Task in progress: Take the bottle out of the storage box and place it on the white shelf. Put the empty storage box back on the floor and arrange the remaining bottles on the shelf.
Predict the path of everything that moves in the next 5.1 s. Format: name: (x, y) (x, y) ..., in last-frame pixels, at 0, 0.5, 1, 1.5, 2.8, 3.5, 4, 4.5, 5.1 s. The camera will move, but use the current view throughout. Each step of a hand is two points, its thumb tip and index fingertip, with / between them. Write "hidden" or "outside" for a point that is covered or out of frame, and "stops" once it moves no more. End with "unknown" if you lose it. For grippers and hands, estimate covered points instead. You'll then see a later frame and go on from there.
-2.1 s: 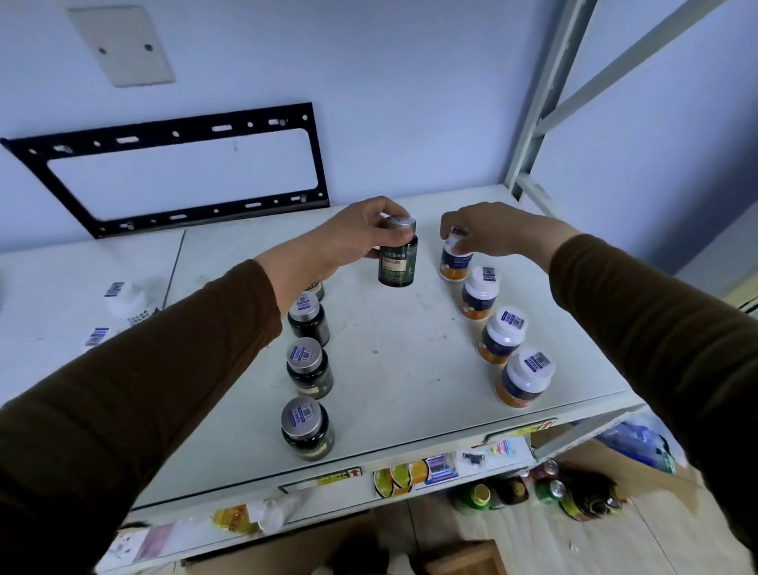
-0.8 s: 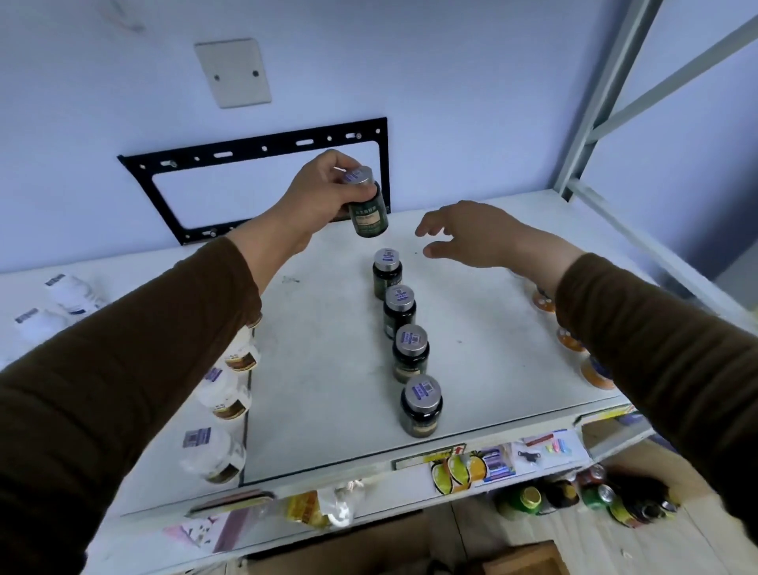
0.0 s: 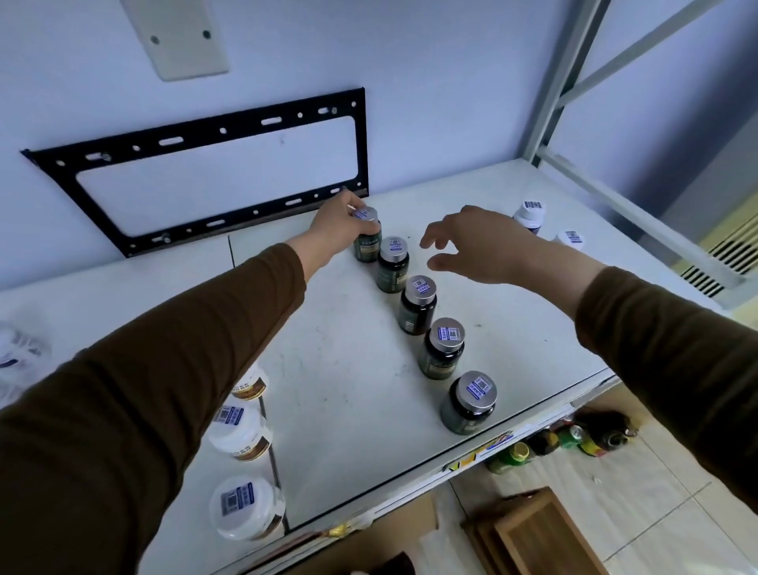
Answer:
left hand: (379, 229)/(366, 213) (382, 230)/(361, 213) (368, 252)/(357, 214) (542, 511)/(525, 442) outside outside outside outside unknown
right hand: (426, 257)/(421, 241) (436, 257)/(431, 242) (476, 283)/(463, 245) (626, 494)/(600, 448) outside outside outside outside outside

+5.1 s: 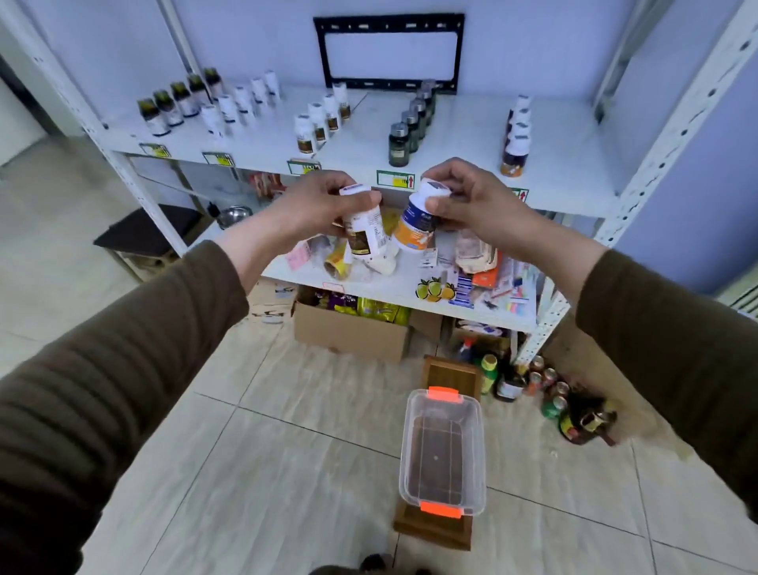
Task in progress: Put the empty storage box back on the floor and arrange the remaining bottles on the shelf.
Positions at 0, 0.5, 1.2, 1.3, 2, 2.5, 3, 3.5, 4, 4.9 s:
white bottle with brown and gold label: (362, 222) (278, 192) (230, 142) (230, 131) (246, 67) (298, 41) (339, 63) (347, 81) (345, 79) hidden
white bottle with blue and orange label: (422, 215) (343, 193) (281, 140) (279, 125) (288, 73) (335, 53) (356, 61) (366, 70) (371, 68) (493, 54)
left hand: (376, 198)/(367, 204) (294, 168)/(290, 174) (235, 142)/(242, 132) (235, 128)/(240, 122) (250, 57)/(255, 60) (304, 34)/(305, 35) (348, 60)/(344, 58) (353, 83)/(352, 79) (350, 55)/(350, 46) (424, 41)/(430, 33)
right hand: (428, 207)/(426, 191) (339, 181)/(335, 163) (270, 123)/(272, 110) (268, 109)/(269, 96) (275, 56)/(281, 48) (324, 38)/(329, 29) (346, 43)/(351, 38) (356, 51)/(362, 45) (362, 49)/(369, 44) (488, 38)/(493, 26)

